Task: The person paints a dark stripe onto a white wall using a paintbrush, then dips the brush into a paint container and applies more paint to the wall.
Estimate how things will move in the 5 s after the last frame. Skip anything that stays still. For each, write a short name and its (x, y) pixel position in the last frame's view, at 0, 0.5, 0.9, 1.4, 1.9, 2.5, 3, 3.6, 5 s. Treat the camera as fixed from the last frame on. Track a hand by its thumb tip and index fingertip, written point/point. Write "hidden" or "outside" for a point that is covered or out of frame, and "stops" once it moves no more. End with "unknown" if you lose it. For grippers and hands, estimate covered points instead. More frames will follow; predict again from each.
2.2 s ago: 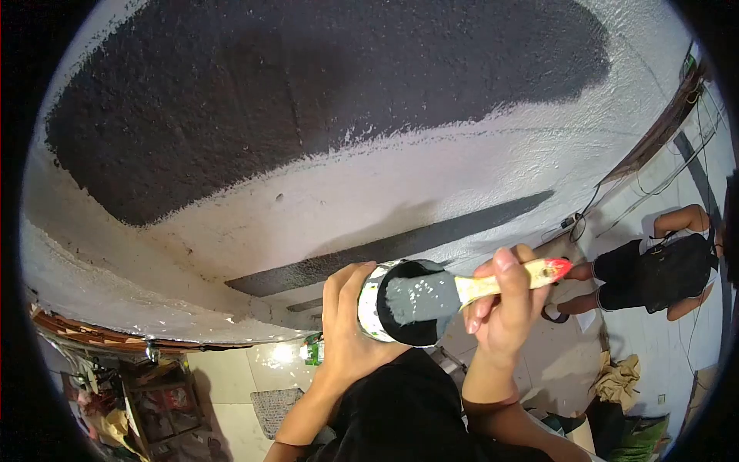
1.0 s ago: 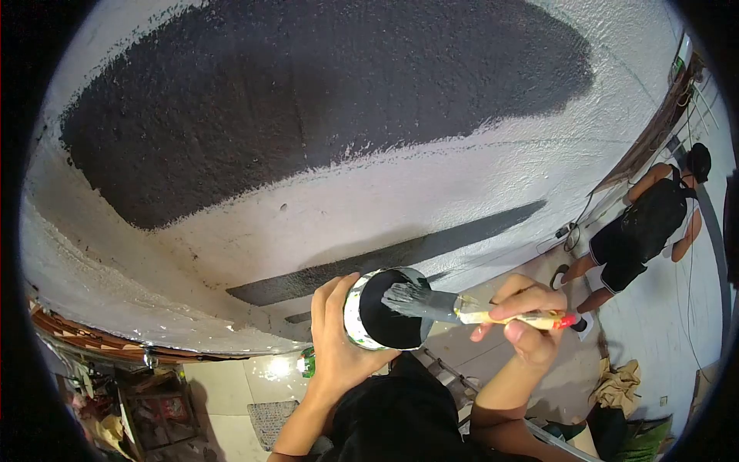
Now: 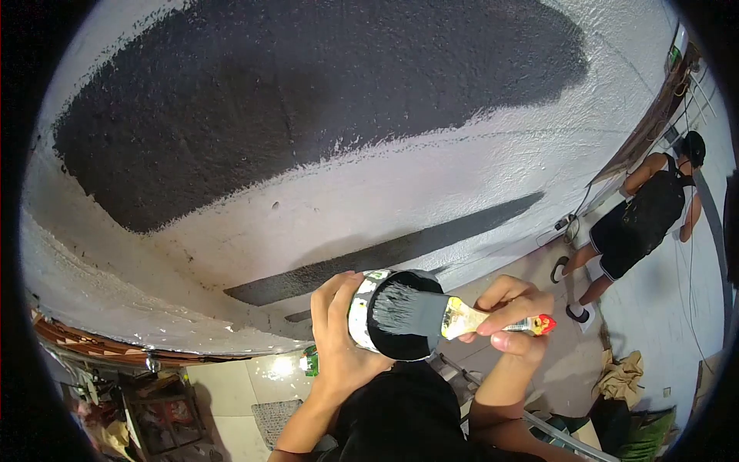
paintbrush with yellow red-tipped handle: (458, 318) (464, 316) (475, 314) (494, 291) (506, 281) (537, 258) (589, 160) (605, 160) (516, 199)
white and green paint can: (395, 314) (407, 315) (417, 315) (413, 299) (418, 287) (446, 274) (428, 269) (426, 274) (355, 306)
left hand: (402, 336)/(360, 275) (412, 337)/(376, 276) (425, 338)/(388, 275) (431, 333)/(383, 266) (444, 321)/(394, 256) (472, 305)/(425, 240) (466, 303)/(407, 244) (471, 297)/(403, 240) (401, 319)/(354, 270)
right hand: (499, 343)/(481, 324) (503, 341)/(485, 323) (512, 339)/(496, 321) (545, 284)/(515, 280) (554, 274)/(530, 267) (569, 266)/(560, 251) (616, 185)/(608, 180) (625, 184)/(619, 185) (525, 237)/(542, 221)

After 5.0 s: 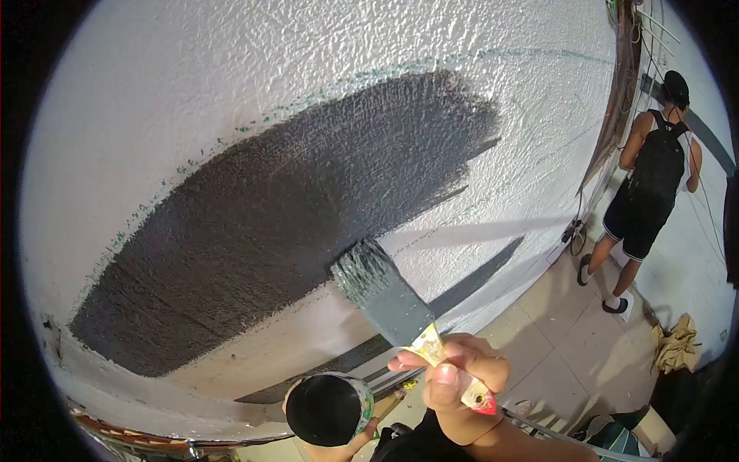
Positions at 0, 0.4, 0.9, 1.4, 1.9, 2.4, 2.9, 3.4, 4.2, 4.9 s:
paintbrush with yellow red-tipped handle: (416, 330) (512, 266) (478, 287) (418, 335) (439, 321) (491, 282) (491, 286) (429, 331) (464, 304) (443, 322)
left hand: (372, 415)/(326, 378) (371, 414)/(326, 379) (370, 425)/(327, 391) (369, 424)/(321, 388) (371, 424)/(333, 392) (372, 427)/(332, 396) (369, 428)/(320, 393) (371, 425)/(331, 395) (370, 425)/(324, 392) (367, 424)/(325, 393)
right hand: (428, 369)/(453, 345) (531, 301)/(537, 288) (499, 325)/(510, 307) (438, 360)/(448, 344) (457, 355)/(479, 327) (508, 322)/(520, 302) (508, 322)/(522, 299) (442, 352)/(447, 342) (482, 337)/(494, 315) (459, 356)/(462, 335)

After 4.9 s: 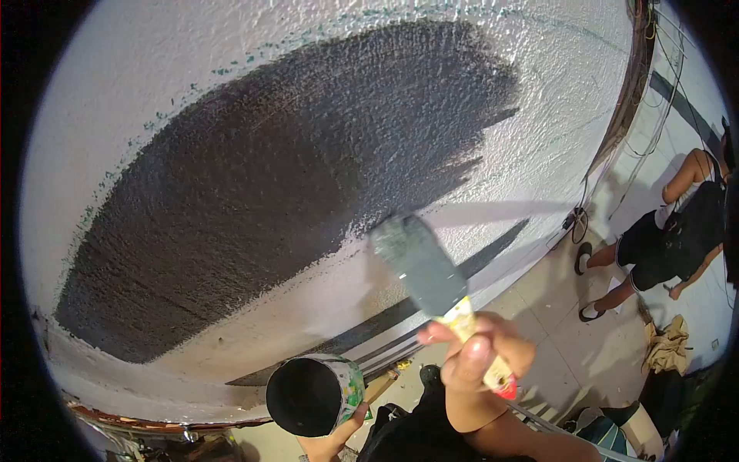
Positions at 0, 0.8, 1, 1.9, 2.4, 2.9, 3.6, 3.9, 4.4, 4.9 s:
paintbrush with yellow red-tipped handle: (450, 308) (482, 285) (513, 264) (365, 357) (440, 320) (438, 316) (459, 304) (393, 341) (382, 345) (383, 352)
white and green paint can: (314, 395) (314, 395) (314, 396) (296, 406) (289, 408) (287, 408) (294, 410) (297, 412) (294, 415) (291, 416)
left hand: (362, 412)/(318, 378) (362, 417)/(316, 379) (362, 414)/(311, 376) (340, 424)/(303, 390) (333, 430)/(287, 391) (329, 427)/(283, 389) (340, 429)/(290, 390) (343, 431)/(297, 394) stops
right hand: (468, 348)/(470, 323) (502, 324)/(516, 300) (534, 301)/(544, 283) (379, 387)/(383, 372) (449, 363)/(467, 337) (450, 361)/(461, 334) (474, 351)/(493, 325) (410, 384)/(435, 349) (405, 384)/(427, 349) (401, 390)/(421, 366)

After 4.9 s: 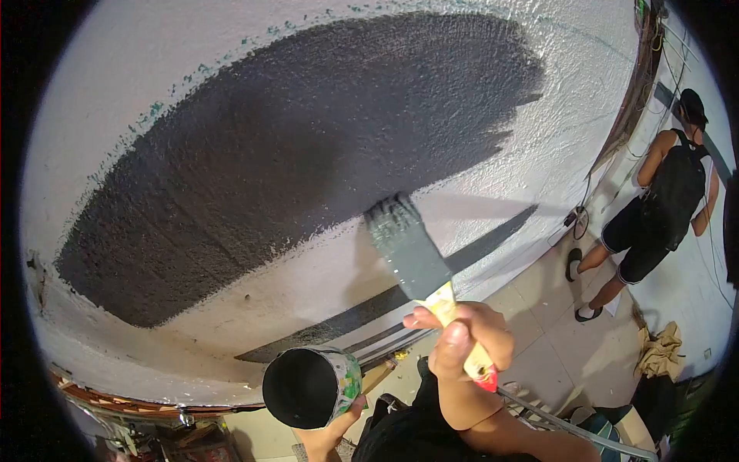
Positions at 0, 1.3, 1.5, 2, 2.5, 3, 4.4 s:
paintbrush with yellow red-tipped handle: (434, 293) (363, 329) (389, 315) (335, 338) (310, 348) (326, 343) (269, 366)
white and green paint can: (311, 387) (289, 403) (283, 404) (278, 396) (273, 398) (265, 406) (253, 415)
left hand: (363, 404)/(316, 369) (338, 420)/(292, 380) (328, 422)/(281, 382) (321, 417)/(282, 377) (317, 420)/(285, 382) (306, 428)/(270, 388) (292, 435)/(254, 397)
right hand: (453, 331)/(470, 305) (373, 352)/(375, 351) (396, 347)/(388, 336) (346, 363)/(347, 353) (319, 371)/(319, 365) (332, 370)/(334, 363) (272, 397)/(287, 374)

